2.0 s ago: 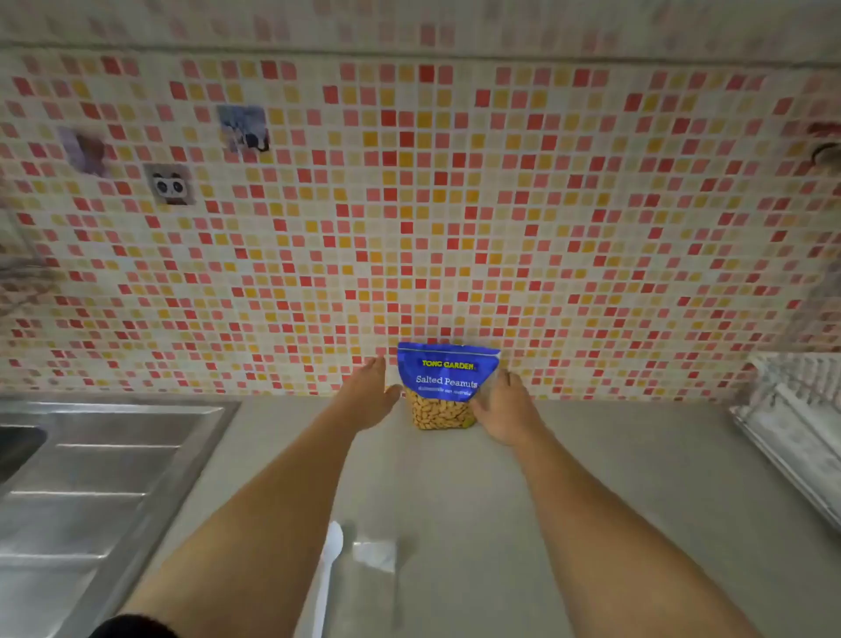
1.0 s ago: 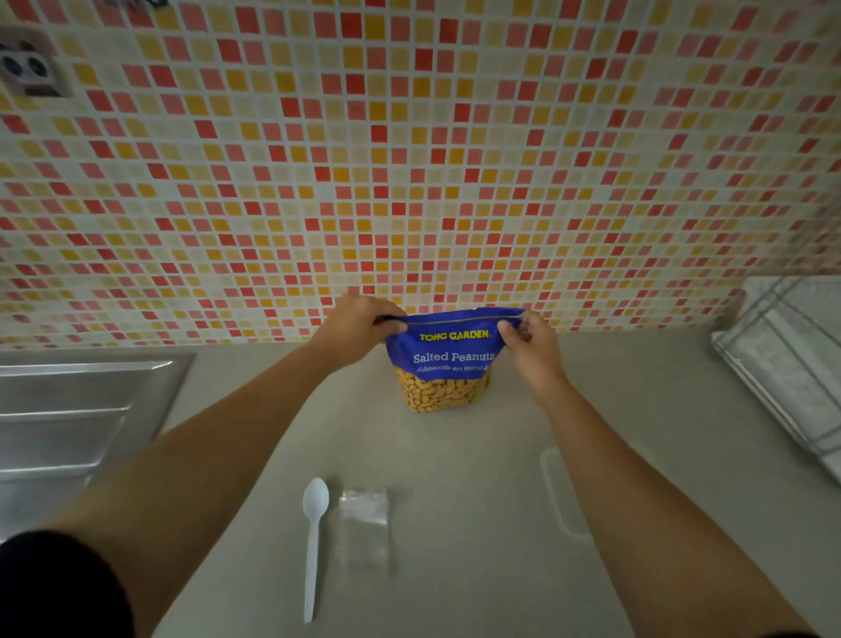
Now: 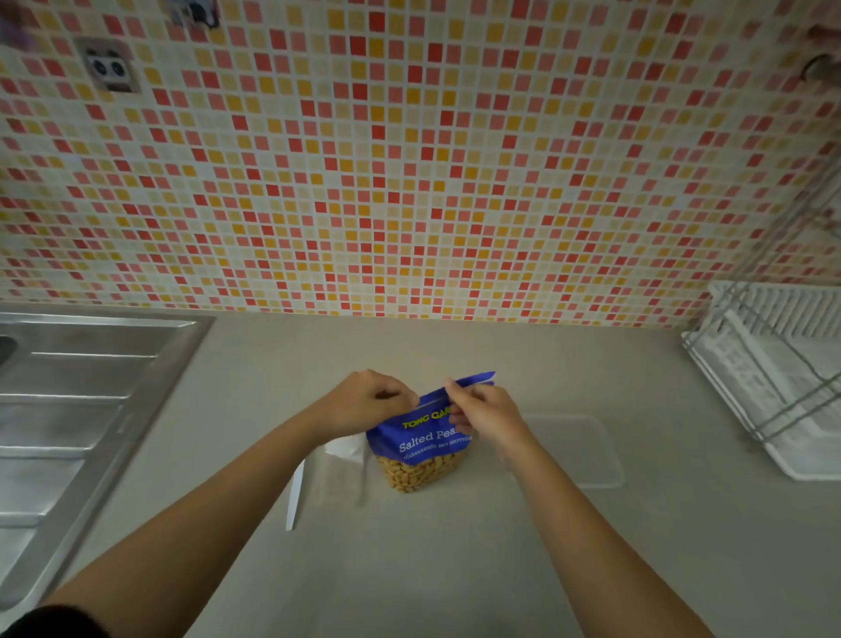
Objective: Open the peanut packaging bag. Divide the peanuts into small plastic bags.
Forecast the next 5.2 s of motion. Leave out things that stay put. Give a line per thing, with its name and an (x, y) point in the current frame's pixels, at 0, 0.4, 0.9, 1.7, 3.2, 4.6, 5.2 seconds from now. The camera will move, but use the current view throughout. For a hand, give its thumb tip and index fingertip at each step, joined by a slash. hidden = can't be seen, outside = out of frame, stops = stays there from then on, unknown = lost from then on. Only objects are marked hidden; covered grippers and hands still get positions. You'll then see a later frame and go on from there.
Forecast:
blue salted peanuts pouch: (424, 437) (424, 437) (425, 441) (422, 435) (427, 399) stops
small clear zip bag: hidden hidden hidden hidden hidden (392, 482) (434, 493)
left hand: (416, 396)/(417, 408) (438, 391)/(439, 401) (428, 400)/(433, 409) (416, 375)/(416, 372) (373, 398)/(374, 376) (374, 462)/(370, 452) (411, 474)/(408, 473)
right hand: (446, 377)/(449, 402) (449, 389)/(447, 397) (450, 380)/(449, 402) (453, 400)/(449, 418) (471, 399)/(474, 387) (419, 482)/(435, 461) (450, 496)/(478, 449)

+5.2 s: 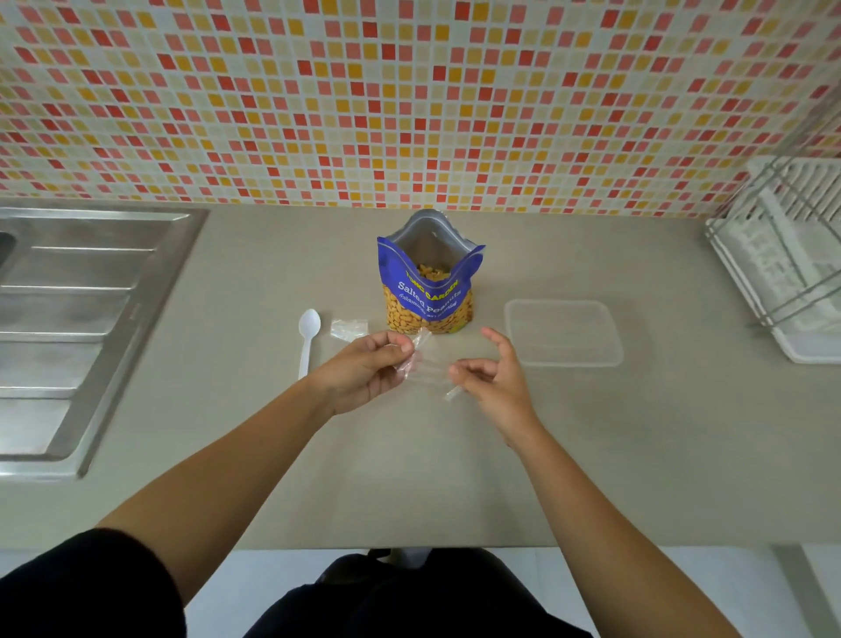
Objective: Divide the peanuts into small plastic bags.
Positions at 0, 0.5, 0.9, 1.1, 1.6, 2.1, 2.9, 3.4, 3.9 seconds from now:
white plastic spoon: (306, 346) (306, 346) (306, 346) (306, 346) (306, 346) (306, 346) (291, 269) (399, 195) hidden
small clear zip bag: (432, 366) (440, 362) (445, 354) (444, 353) (434, 352) (428, 350) (452, 341) (459, 316) (469, 307)
left hand: (410, 349)/(407, 346) (420, 352)/(419, 343) (417, 343)/(426, 341) (410, 346)/(420, 347) (416, 338)/(409, 341) (404, 333)/(408, 331) (287, 294)/(290, 302) (394, 195)/(388, 210) (425, 230)/(417, 237)
right hand: (449, 369)/(478, 328) (452, 369)/(482, 334) (470, 360)/(494, 326) (470, 361)/(490, 331) (422, 385)/(444, 330) (410, 368)/(426, 329) (425, 356)/(444, 315) (430, 325)/(452, 288) (440, 320)/(462, 288)

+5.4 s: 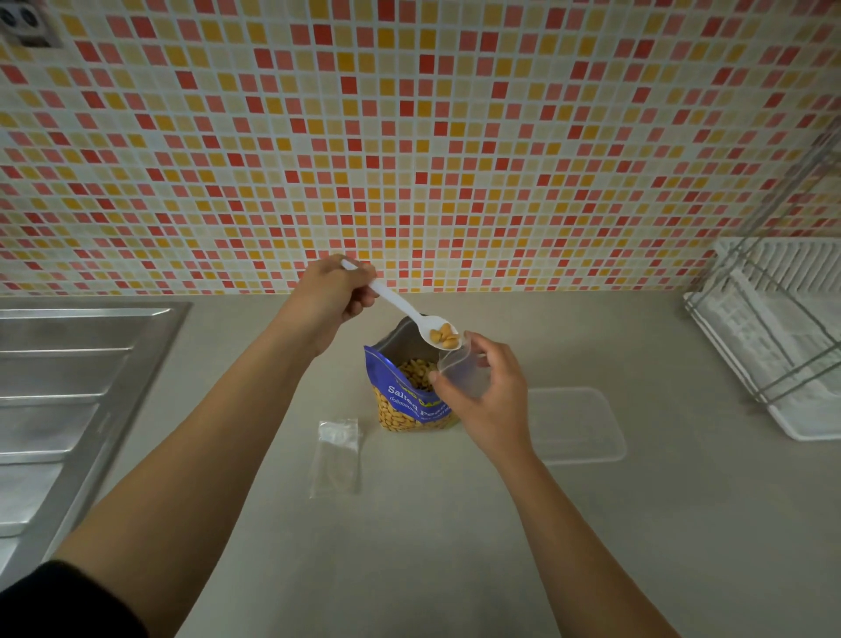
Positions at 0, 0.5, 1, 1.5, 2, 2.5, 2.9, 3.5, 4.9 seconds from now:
white plastic spoon: (401, 304) (435, 289) (428, 327) (423, 349) (403, 344) (381, 322) (387, 310) (405, 301) (390, 351)
small clear zip bag: (463, 368) (462, 366) (484, 368) (484, 368) (482, 366) (454, 364) (446, 356) (438, 353) (410, 393)
left hand: (368, 269)/(374, 273) (423, 234)/(422, 243) (421, 333)/(417, 336) (400, 322)/(408, 328) (353, 311)/(368, 321) (333, 288)/(347, 298) (342, 267)/(356, 276) (387, 247)/(392, 258) (398, 414)/(397, 396)
right hand: (433, 373)/(461, 335) (432, 358)/(457, 328) (460, 367)/(472, 341) (459, 369)/(471, 343) (459, 366)/(478, 335) (432, 370)/(459, 330) (419, 359)/(449, 322) (413, 354)/(442, 325) (409, 347)/(429, 343)

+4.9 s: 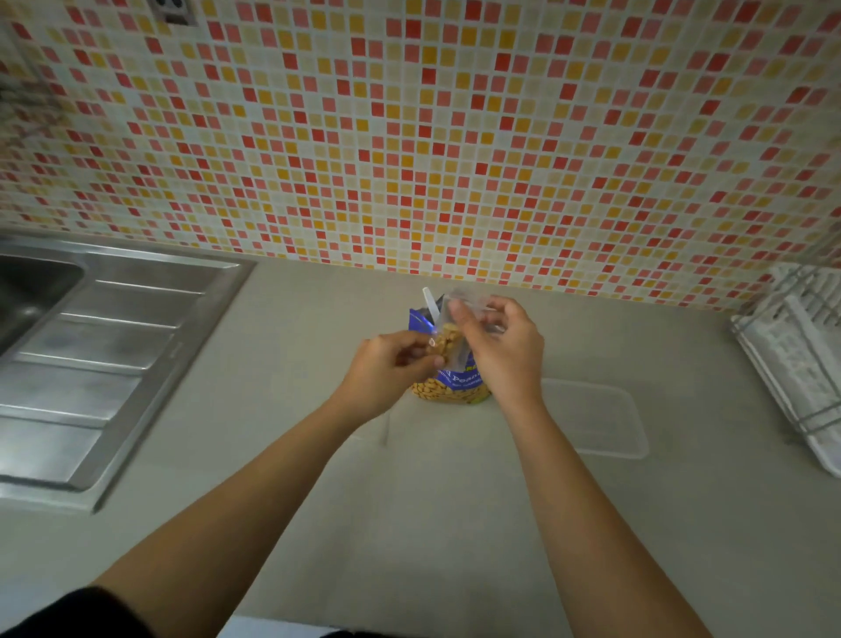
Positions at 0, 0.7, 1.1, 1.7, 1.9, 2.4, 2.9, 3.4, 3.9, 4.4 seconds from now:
small clear zip bag: (455, 335) (409, 444) stops
small clear zip bag: hidden hidden hidden (370, 409) (371, 409) (421, 417) (443, 417) (444, 416) (453, 418) (452, 412)
left hand: (436, 367)/(437, 353) (393, 458)/(388, 466) (356, 408)/(355, 400) (360, 408)/(361, 401) (364, 393)/(363, 392) (398, 403)/(400, 405) (411, 409)/(421, 399) (407, 409)/(418, 409) (430, 407)/(434, 407) (419, 405)/(422, 404)
right hand: (455, 306)/(473, 307) (419, 428)/(428, 429) (442, 445)/(452, 434) (445, 463)/(454, 438) (448, 454)/(456, 433) (427, 422)/(458, 395) (454, 417)/(487, 384) (474, 412)/(497, 386) (483, 413)/(499, 391) (481, 424)/(491, 389)

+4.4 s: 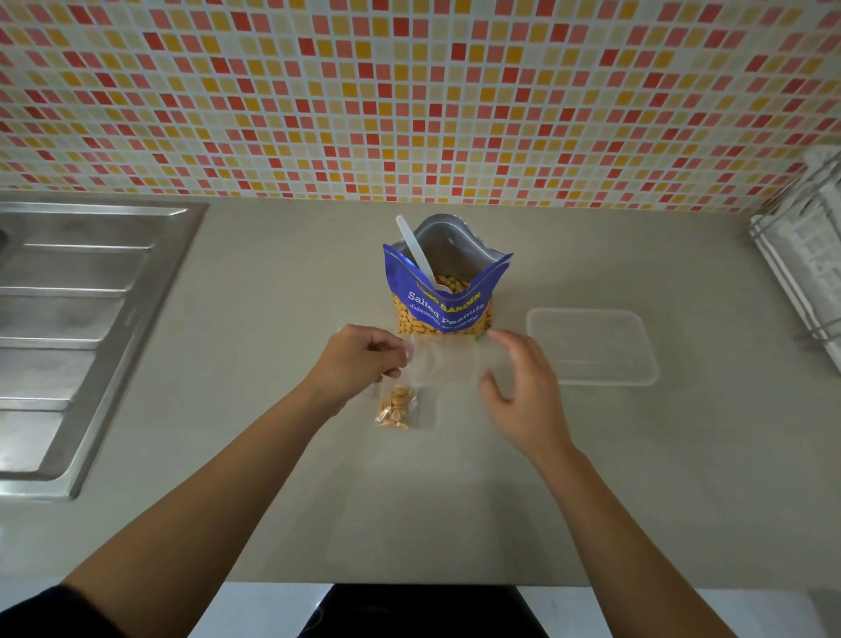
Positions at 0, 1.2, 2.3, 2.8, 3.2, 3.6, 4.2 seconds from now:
white plastic spoon: (417, 250) (417, 250) (432, 260) (422, 252) (398, 221) (408, 207) (400, 170)
small clear zip bag: (443, 359) (478, 327) (490, 294) (508, 276) (490, 271) (471, 258) (502, 263)
left hand: (406, 355)/(409, 353) (414, 216)/(395, 209) (424, 219)/(420, 241) (379, 203)/(390, 225) (345, 174)/(355, 190) (363, 140)/(373, 162) (386, 103)/(387, 133)
right hand: (477, 369)/(485, 329) (447, 344)/(475, 303) (463, 306)/(489, 263) (471, 280)/(509, 246) (452, 273)/(492, 236) (432, 262)/(473, 234) (469, 249)/(504, 228)

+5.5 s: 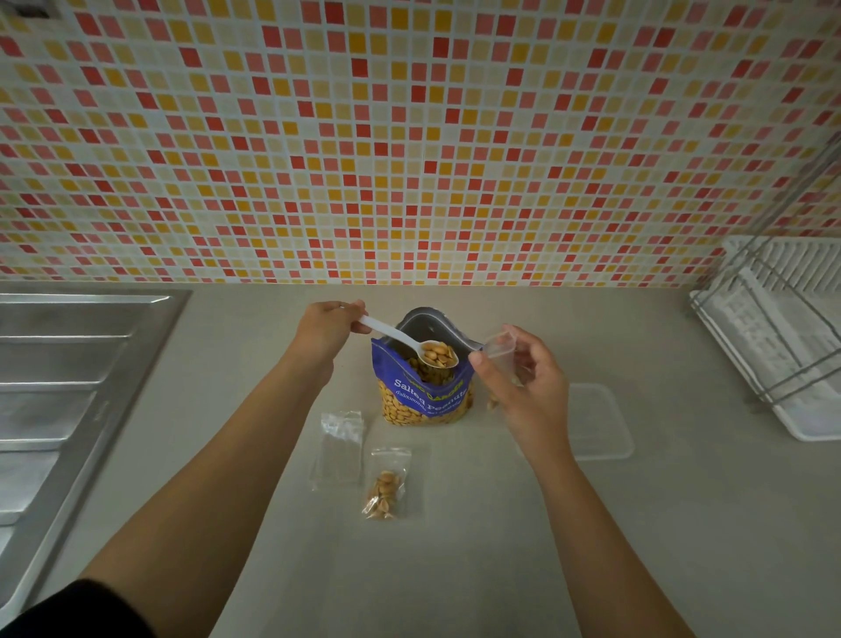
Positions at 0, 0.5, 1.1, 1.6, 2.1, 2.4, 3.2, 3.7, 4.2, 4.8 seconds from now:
white plastic spoon: (405, 339) (384, 291) (436, 277) (417, 351) (392, 349) stops
small clear zip bag: (501, 363) (457, 352) (457, 345) (486, 356) (474, 357) (459, 393) (432, 483) stops
small clear zip bag: hidden hidden hidden hidden hidden hidden hidden hidden (345, 448) (419, 453)
left hand: (359, 300)/(370, 314) (336, 244)/(347, 254) (437, 204)/(424, 227) (428, 322)/(414, 323) (439, 378)/(431, 351) (442, 429)/(445, 419) (423, 489)/(406, 486) (337, 443)/(339, 403) (336, 437)/(330, 424) (401, 459)/(384, 458)
right hand: (472, 355)/(501, 329) (422, 351)/(459, 320) (421, 337)/(458, 315) (475, 322)/(502, 317) (475, 318)/(503, 310) (471, 374)/(480, 363) (444, 456)/(450, 452) (466, 502)/(475, 472) (468, 502)/(475, 463) (421, 458)/(446, 420)

